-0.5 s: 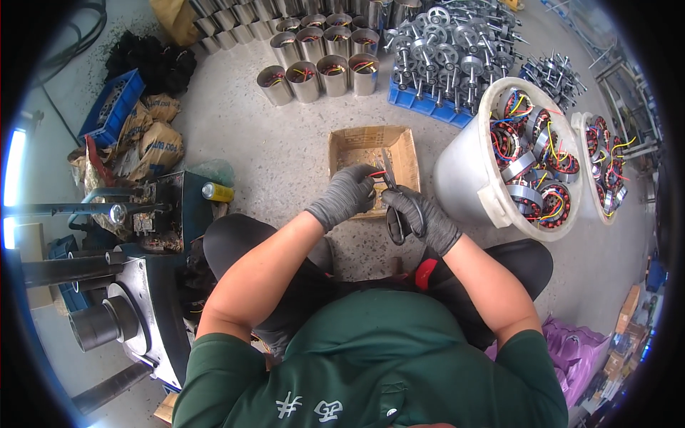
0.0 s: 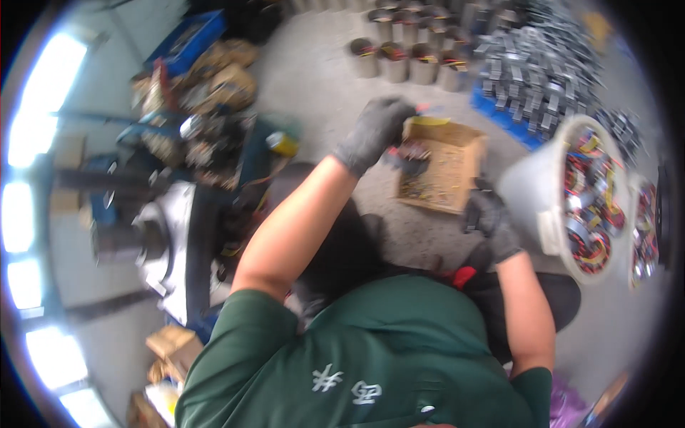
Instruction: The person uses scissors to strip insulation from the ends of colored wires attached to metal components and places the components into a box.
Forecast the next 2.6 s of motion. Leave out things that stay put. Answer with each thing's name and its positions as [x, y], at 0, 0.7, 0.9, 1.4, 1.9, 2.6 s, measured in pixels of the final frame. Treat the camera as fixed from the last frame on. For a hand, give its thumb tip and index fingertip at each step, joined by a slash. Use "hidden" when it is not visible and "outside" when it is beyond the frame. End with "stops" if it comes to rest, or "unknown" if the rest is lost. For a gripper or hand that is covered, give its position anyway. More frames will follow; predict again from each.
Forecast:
black-handled scissors: [475, 200] [498, 184] [499, 182] [497, 184] [511, 183] [572, 190]
motor stator with colored wires: [410, 157] [257, 255] [256, 276] [234, 263] hidden hidden
left hand: [408, 121]/[413, 121] [240, 229]/[244, 226] [227, 263]/[227, 255] [250, 267]/[242, 259] [252, 199]/[247, 196] [464, 138]/[462, 145]
right hand: [472, 190]/[469, 186] [495, 179]/[491, 187] [496, 178]/[491, 186] [493, 177]/[487, 190] [502, 180]/[500, 178] [578, 208]/[572, 192]

